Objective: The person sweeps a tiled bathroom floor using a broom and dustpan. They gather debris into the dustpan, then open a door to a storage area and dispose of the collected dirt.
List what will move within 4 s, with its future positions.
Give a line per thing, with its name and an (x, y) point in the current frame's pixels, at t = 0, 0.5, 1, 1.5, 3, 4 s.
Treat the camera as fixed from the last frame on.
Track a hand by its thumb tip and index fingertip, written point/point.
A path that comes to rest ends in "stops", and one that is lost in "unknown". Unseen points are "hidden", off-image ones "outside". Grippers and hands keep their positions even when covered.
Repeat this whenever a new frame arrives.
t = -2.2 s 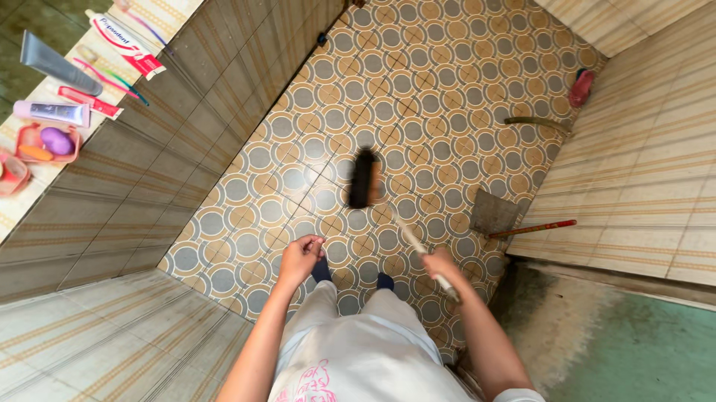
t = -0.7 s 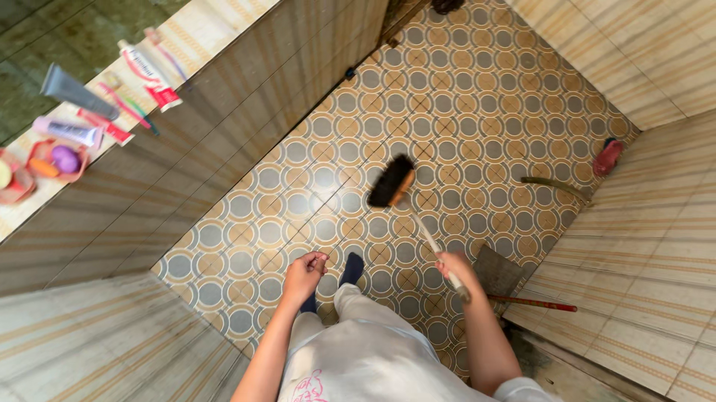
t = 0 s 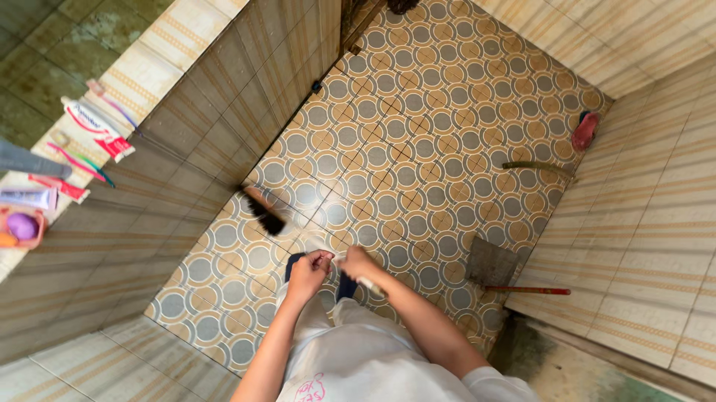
broom with white handle and black bristles: (300, 233) (412, 229) (376, 349) (415, 272) (434, 333) (355, 209)
left hand: (329, 258)/(330, 258) (314, 239)/(318, 240) (322, 230)/(323, 233) (330, 248)/(332, 251) (414, 296)/(412, 297) (412, 215)/(412, 217)
right hand: (336, 262)/(348, 269) (408, 267)/(408, 276) (356, 385)/outside (406, 308)/(394, 307) (432, 373)/(420, 380) (384, 257)/(391, 268)

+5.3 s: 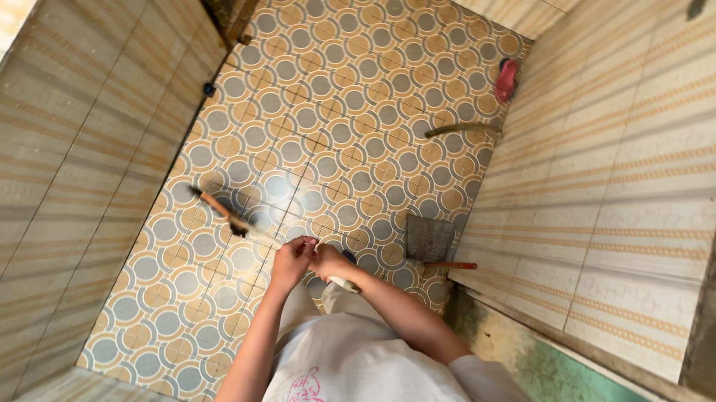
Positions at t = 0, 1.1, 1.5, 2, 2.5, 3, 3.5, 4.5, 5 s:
broom with white handle and black bristles: (264, 237) (237, 226) (253, 153) (396, 197) (425, 306) (481, 304) (508, 268) (447, 283) (458, 288)
metal dustpan with red handle: (428, 240) (428, 240) (428, 240) (428, 240) (428, 240) (430, 238) (425, 239) (343, 209) (306, 213)
left hand: (313, 243)/(316, 242) (285, 222)/(289, 222) (221, 179)/(227, 179) (285, 174)/(288, 178) (398, 265)/(398, 265) (464, 277)/(460, 277) (480, 263)/(473, 267) (376, 256)/(375, 260) (334, 260)/(325, 261)
right hand: (308, 264)/(315, 265) (312, 260)/(308, 253) (277, 175)/(281, 177) (402, 239)/(402, 244) (472, 369)/(465, 366) (515, 311)/(514, 309) (540, 280)/(539, 276) (443, 318)/(442, 320) (440, 324)/(438, 332)

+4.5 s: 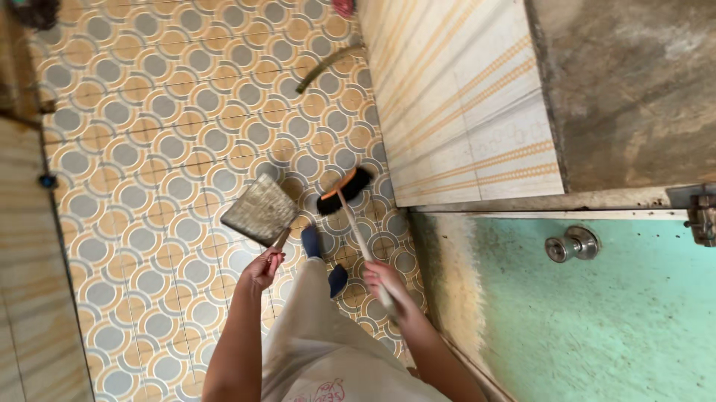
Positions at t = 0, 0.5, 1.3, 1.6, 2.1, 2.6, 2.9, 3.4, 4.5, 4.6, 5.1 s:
broom with white handle and black bristles: (355, 229) (372, 226) (326, 169) (309, 183) (345, 131) (336, 162) (354, 177) (278, 166) (267, 184) (269, 161) (272, 195)
metal dustpan with red handle: (262, 212) (226, 239) (226, 221) (230, 218) (238, 223) (246, 237) (250, 249) (259, 247) (257, 223) (256, 223) (254, 232)
left hand: (281, 245)/(284, 249) (239, 276)/(230, 283) (218, 250)/(211, 257) (221, 248)/(212, 255) (242, 254)/(236, 262) (251, 268)/(248, 281) (251, 280)/(252, 291) (236, 273)/(244, 276) (229, 233)/(234, 234) (229, 238)/(234, 239) (224, 246)/(233, 246)
right hand: (367, 263)/(368, 264) (373, 267)/(377, 275) (333, 203)/(337, 205) (355, 229)/(355, 221) (361, 164)/(363, 162) (399, 188)/(395, 180) (386, 194)/(393, 198) (330, 185)/(332, 184) (351, 190)/(340, 177) (344, 175)/(333, 158) (335, 204)/(319, 192)

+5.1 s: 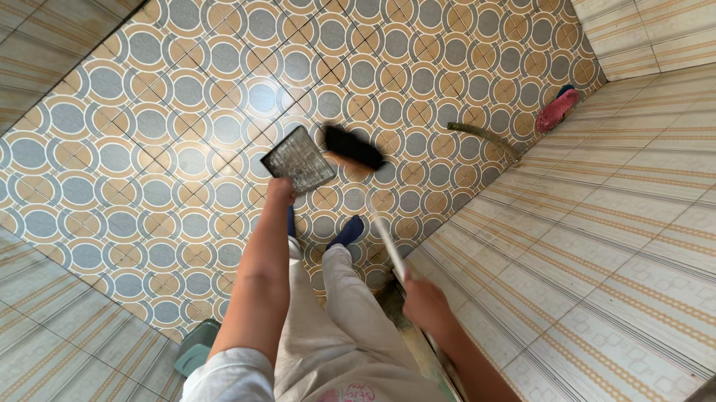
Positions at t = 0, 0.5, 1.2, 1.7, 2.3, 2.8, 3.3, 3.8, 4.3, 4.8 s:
broom with white handle and black bristles: (378, 221) (417, 239) (364, 191) (338, 198) (417, 232) (277, 223) (317, 198) (248, 240) (323, 245) (411, 273)
metal dustpan with red handle: (298, 161) (287, 167) (266, 165) (268, 161) (266, 165) (242, 181) (233, 179) stops
left hand: (289, 179)/(293, 187) (257, 189)/(259, 204) (239, 191)/(244, 198) (238, 177)/(245, 184) (219, 203)/(222, 213) (196, 217)/(203, 226) (184, 201)/(194, 212) (175, 209)/(182, 218) (140, 223)/(127, 221) (279, 231)/(283, 225)
right hand: (410, 297)/(410, 269) (443, 326)/(447, 307) (401, 279)/(409, 262) (374, 269)/(373, 252) (434, 304)/(441, 315) (318, 289)/(320, 293) (343, 284)/(348, 271) (315, 342)/(322, 323) (325, 298)/(329, 304) (409, 351)/(408, 362)

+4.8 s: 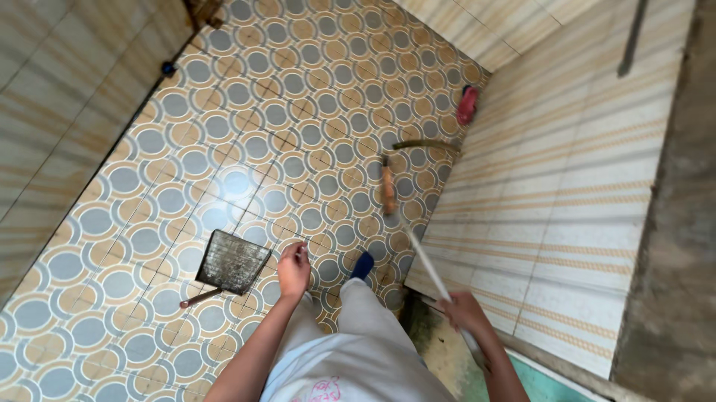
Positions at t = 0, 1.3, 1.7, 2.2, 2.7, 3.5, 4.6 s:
broom with white handle and black bristles: (414, 242) (436, 219) (437, 204) (404, 170) (477, 116) (418, 128) (471, 87)
left hand: (304, 249)/(305, 245) (444, 228)/(446, 219) (463, 211)/(465, 203) (452, 158)/(455, 150) (444, 121)/(447, 113) (482, 104)/(483, 96) (488, 49)/(489, 43)
right hand: (441, 301)/(444, 310) (437, 250)/(440, 251) (472, 245)/(469, 245) (423, 217)/(425, 210) (503, 169)/(503, 172) (472, 152)/(476, 155) (519, 109)/(520, 114)

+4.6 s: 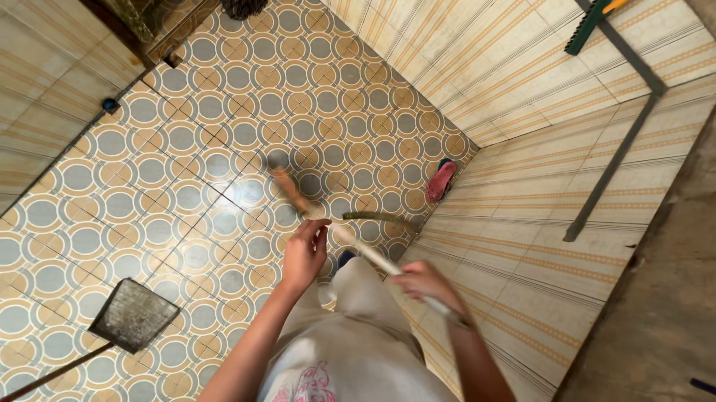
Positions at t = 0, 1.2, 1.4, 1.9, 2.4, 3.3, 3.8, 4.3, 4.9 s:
broom with white handle and black bristles: (347, 237) (294, 265) (301, 272) (188, 357) outside (114, 293) (98, 324) outside (42, 343)
left hand: (324, 233)/(328, 224) (301, 296)/(295, 288) (275, 331)/(269, 324) outside outside outside outside outside outside
right hand: (395, 280)/(398, 284) (365, 255)/(371, 260) (357, 267)/(366, 267) (258, 348)/(269, 342) (192, 398)/outside (184, 282)/(187, 274) (159, 297)/(162, 283) (35, 297)/(53, 289) (106, 393)/(124, 373)

